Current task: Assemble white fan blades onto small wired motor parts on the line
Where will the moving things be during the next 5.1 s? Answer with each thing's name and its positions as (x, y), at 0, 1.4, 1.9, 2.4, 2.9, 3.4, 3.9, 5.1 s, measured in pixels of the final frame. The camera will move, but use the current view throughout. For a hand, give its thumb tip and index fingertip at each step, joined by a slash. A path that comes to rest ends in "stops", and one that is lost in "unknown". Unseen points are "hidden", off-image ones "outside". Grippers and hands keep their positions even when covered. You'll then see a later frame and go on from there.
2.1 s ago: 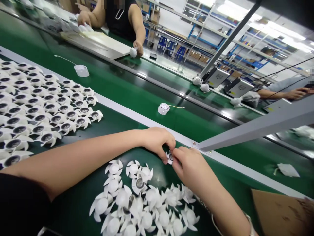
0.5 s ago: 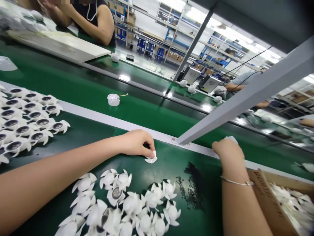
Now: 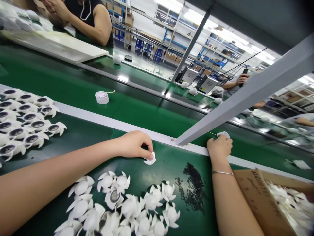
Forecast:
white wired motor housing: (223, 136) hidden (141, 155) (156, 135) (72, 80) stops
white fan blade: (122, 182) (122, 182) (122, 182) (122, 182) (143, 166) (149, 162) stops
left hand: (153, 158)/(151, 155) (152, 148)/(150, 149) (150, 156)/(143, 148) (116, 203)/(133, 172) (142, 167)/(141, 165) (143, 172)/(149, 159) (144, 173)/(149, 160) (146, 171)/(150, 159)
right hand: (212, 139)/(220, 137) (193, 157)/(194, 147) (154, 163)/(151, 160) (176, 146)/(177, 136) (184, 174)/(185, 183) (184, 173)/(180, 176) (179, 164)/(181, 169) (182, 157)/(178, 157)

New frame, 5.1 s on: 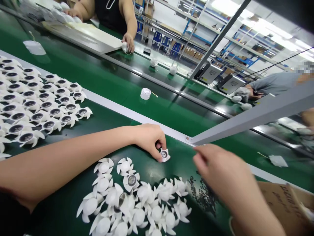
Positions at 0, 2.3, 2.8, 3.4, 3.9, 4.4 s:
white fan blade: (164, 155) (166, 154) (167, 155) (166, 154) (154, 159) (154, 159)
white wired motor housing: (278, 161) (244, 142) (223, 144) (186, 148) (173, 161) (164, 155)
left hand: (161, 163)/(165, 153) (168, 155)/(164, 150) (169, 156)/(164, 151) (168, 155)/(164, 151) (175, 144)/(165, 148) (169, 138)/(167, 141)
right hand: (200, 156)/(195, 156) (249, 143)/(247, 139) unknown

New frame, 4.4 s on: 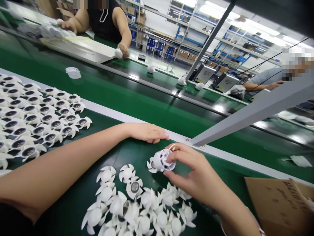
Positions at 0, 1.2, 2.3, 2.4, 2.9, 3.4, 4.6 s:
white wired motor housing: (164, 160) (78, 84) stops
white fan blade: (127, 173) (142, 165) (164, 144) (164, 147) (164, 155) stops
white wired motor housing: (301, 161) (301, 161) (301, 161) (301, 161) (301, 161) (301, 161) (235, 138)
left hand: (168, 142)/(167, 144) (135, 166)/(152, 154) (163, 155)/(169, 146) (163, 157)/(172, 144) (162, 164)/(177, 145) (162, 163)/(175, 145) (163, 165)/(172, 150)
right hand: (169, 170)/(167, 166) (205, 168)/(206, 176) (186, 156)/(185, 161) (181, 155)/(180, 158) (169, 155)/(167, 155) (172, 163)/(168, 165) (242, 137)/(239, 134)

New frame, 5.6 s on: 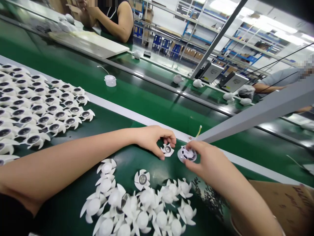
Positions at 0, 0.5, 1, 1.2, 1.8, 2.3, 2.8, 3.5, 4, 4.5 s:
white wired motor housing: (187, 154) (168, 150) (170, 155) (173, 159) (157, 100) stops
white fan blade: (142, 179) (142, 179) (142, 179) (142, 179) (159, 161) (163, 160) (164, 160) stops
left hand: (164, 160)/(175, 145) (172, 151)/(170, 142) (172, 151)/(166, 143) (169, 158)/(162, 146) (162, 161)/(158, 149) (164, 162)/(160, 149) (160, 166)/(166, 159) (160, 165)/(166, 158) (162, 166)/(167, 157) (163, 165)/(167, 156)
right hand: (188, 158)/(188, 154) (172, 157)/(171, 157) (172, 157)/(173, 159) (173, 158)/(172, 158) (206, 175)/(212, 183) (204, 178)/(196, 179) (175, 163)/(174, 168) (171, 168)/(166, 167) (268, 141)/(263, 144) (231, 145)/(236, 148)

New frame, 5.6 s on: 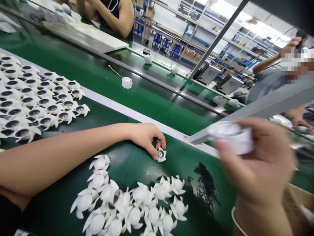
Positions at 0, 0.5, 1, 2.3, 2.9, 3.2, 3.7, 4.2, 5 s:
white wired motor housing: (232, 138) (160, 152) (170, 133) (122, 85) stops
white fan blade: (165, 184) (165, 184) (165, 184) (165, 184) (161, 170) (163, 157) (163, 155) (162, 153) (165, 153)
white wired motor housing: (249, 151) (249, 151) (249, 151) (249, 151) (249, 151) (249, 151) (249, 151) (249, 151) (230, 131)
left hand: (157, 161)/(165, 150) (162, 153)/(166, 142) (166, 167)/(168, 163) (165, 161)/(164, 154) (160, 169)/(163, 174) (160, 161)/(166, 159) (159, 158)/(167, 148) (158, 156)/(165, 146) (163, 157)/(165, 145)
right hand: (217, 140)/(225, 128) (166, 160)/(163, 160) (181, 143)/(180, 128) (194, 171)/(191, 171) (197, 170)/(200, 177) (197, 171)/(192, 174) (168, 156)/(169, 161) (169, 158)/(165, 157) (211, 135)/(202, 131)

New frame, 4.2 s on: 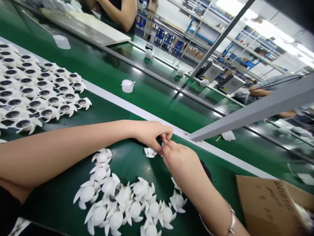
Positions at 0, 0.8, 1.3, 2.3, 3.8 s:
white fan blade: (150, 151) (150, 151) (150, 151) (150, 151) (156, 140)
white wired motor housing: (229, 136) (230, 129) (262, 136) (169, 146) (182, 112)
left hand: (159, 151)/(167, 142) (166, 152)/(168, 141) (163, 152)/(167, 143) (144, 156)/(174, 137) (156, 149)/(160, 143)
right hand: (171, 154)/(166, 152) (211, 133)/(203, 129) (305, 133)/(294, 125) (169, 155)/(165, 150) (200, 172)/(201, 172)

